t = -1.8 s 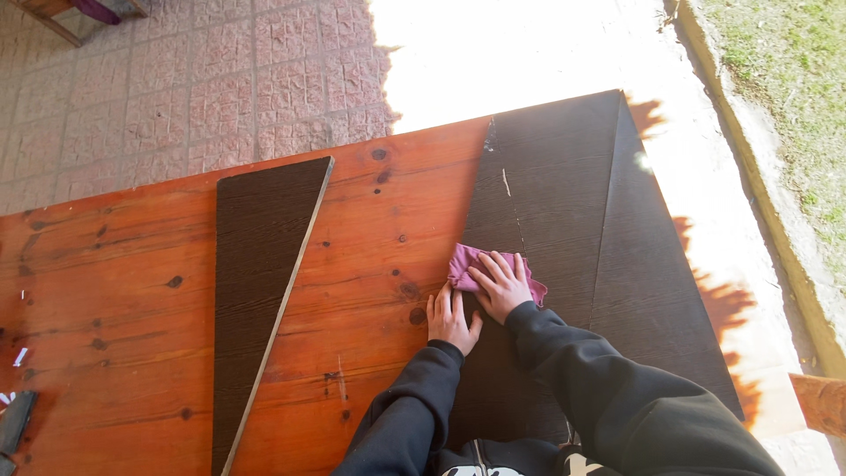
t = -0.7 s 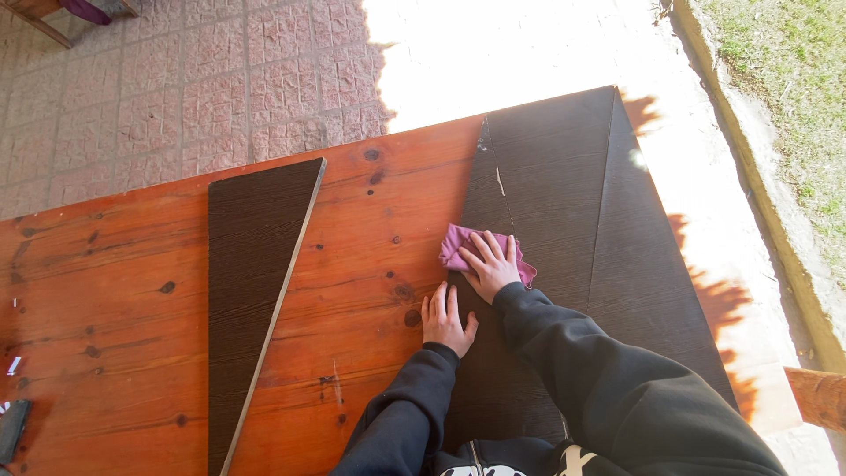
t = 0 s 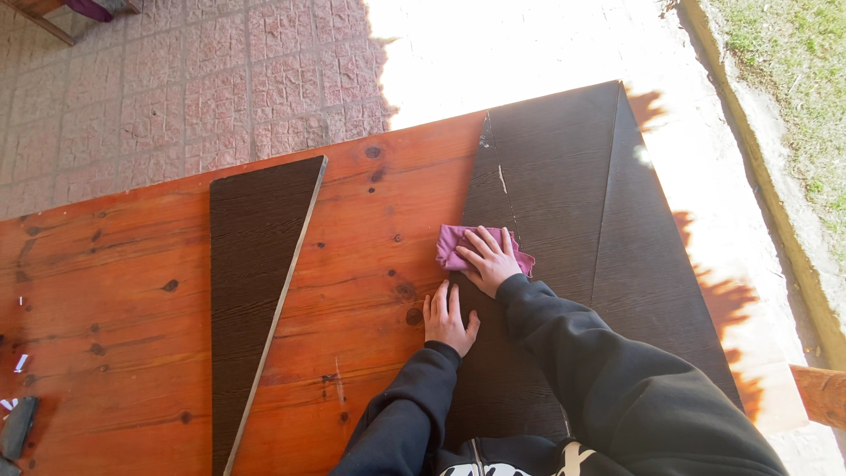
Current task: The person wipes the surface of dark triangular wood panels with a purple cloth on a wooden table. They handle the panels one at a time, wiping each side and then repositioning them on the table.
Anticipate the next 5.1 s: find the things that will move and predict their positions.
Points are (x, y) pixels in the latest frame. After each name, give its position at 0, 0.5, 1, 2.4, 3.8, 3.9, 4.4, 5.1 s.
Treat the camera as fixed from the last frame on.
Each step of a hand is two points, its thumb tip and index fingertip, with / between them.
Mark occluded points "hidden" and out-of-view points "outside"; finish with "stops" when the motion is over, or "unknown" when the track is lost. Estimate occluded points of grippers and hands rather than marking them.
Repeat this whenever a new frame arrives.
purple cloth: (481, 251) (490, 244) (494, 260) (506, 239) (504, 220) (503, 209) (502, 221) (500, 210)
left hand: (473, 314)/(456, 285) (472, 316)/(456, 286) (473, 313)/(457, 282) (474, 313)/(450, 283) (481, 256)/(458, 234) (481, 256)/(460, 233) (477, 258)/(457, 234) (475, 248)/(454, 227)
right hand: (467, 271)/(459, 246) (473, 267)/(466, 241) (483, 285)/(471, 259) (492, 264)/(483, 239) (490, 235)/(481, 219) (486, 225)/(479, 210) (488, 240)/(478, 219) (486, 234)/(476, 211)

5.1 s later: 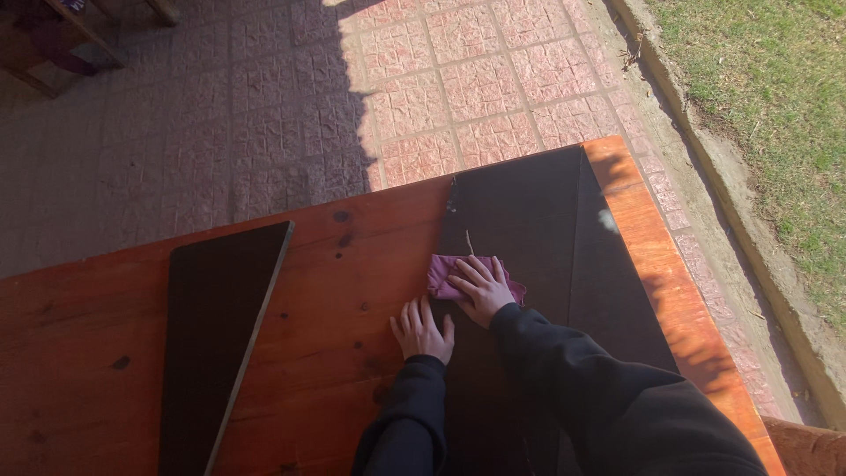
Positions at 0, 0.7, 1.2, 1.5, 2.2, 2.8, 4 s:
purple cloth: (471, 279) (463, 260) (464, 265) (459, 242) (459, 224) (472, 223) (456, 183)
left hand: (446, 321)/(424, 299) (449, 320)/(426, 297) (442, 292)/(425, 277) (449, 286)/(429, 272) stops
right hand: (457, 304)/(447, 281) (447, 279)/(441, 256) (451, 286)/(442, 263) (442, 263)/(436, 240) (441, 243)/(436, 222) (458, 245)/(448, 225) (435, 200)/(436, 179)

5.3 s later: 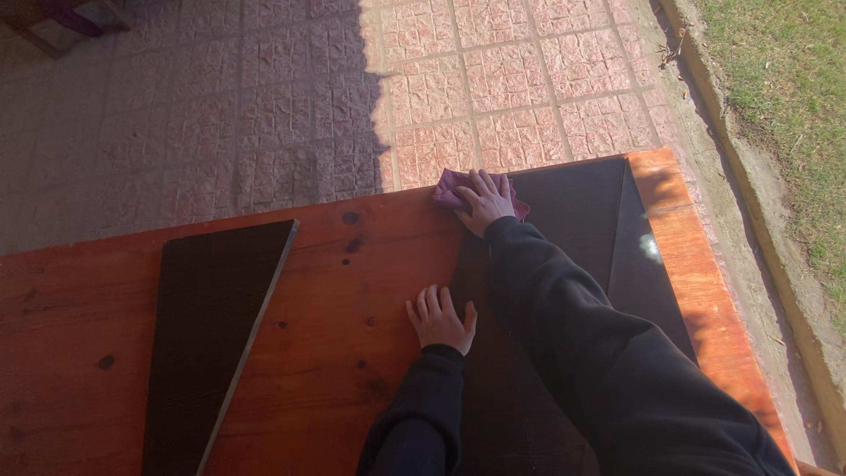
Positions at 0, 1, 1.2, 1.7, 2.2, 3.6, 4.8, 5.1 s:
purple cloth: (477, 194) (472, 287) (475, 304) (487, 359) (520, 427) outside outside outside
left hand: (470, 307)/(445, 291) (468, 331)/(451, 306) (464, 341)/(455, 325) (473, 424)/(473, 410) outside outside outside outside
right hand: (455, 214)/(456, 189) (456, 305)/(451, 284) (461, 326)/(455, 303) (488, 382)/(470, 365) (511, 461)/(499, 440) outside outside outside

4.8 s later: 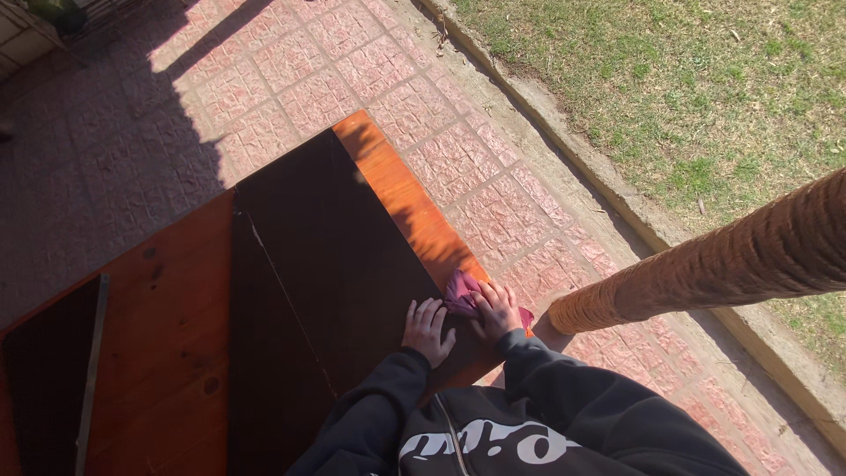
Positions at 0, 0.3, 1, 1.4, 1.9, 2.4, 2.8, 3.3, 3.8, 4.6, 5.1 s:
dark triangular wood panel: (50, 385) (50, 385) (50, 385) (50, 385) (50, 385) (50, 385) (50, 385) (50, 385) (50, 385) (61, 398) (48, 410)
left hand: (453, 332)/(446, 309) (452, 333)/(445, 310) (447, 342)/(440, 322) (383, 410)/(378, 399) outside outside outside outside outside outside outside
right hand: (470, 320)/(470, 293) (462, 317)/(468, 293) (459, 317)/(471, 294) (421, 360)/(422, 342) (307, 472)/(300, 447) outside outside outside outside outside outside

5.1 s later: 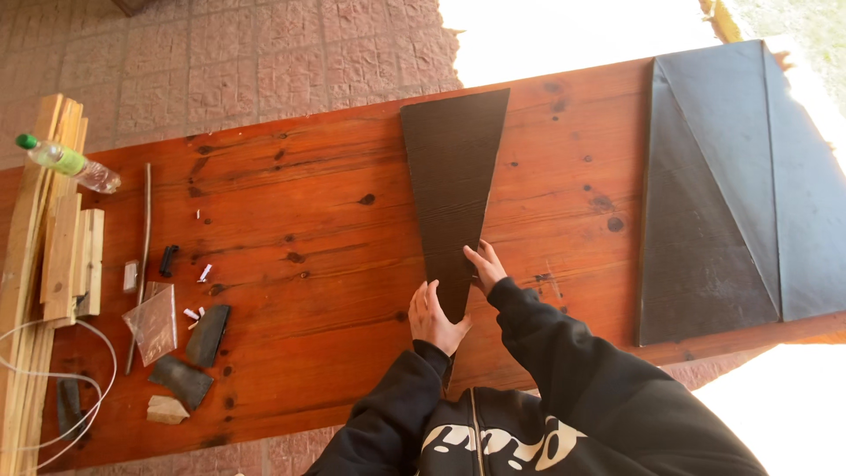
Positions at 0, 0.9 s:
left hand: (468, 323)/(437, 286) (442, 248)/(420, 260)

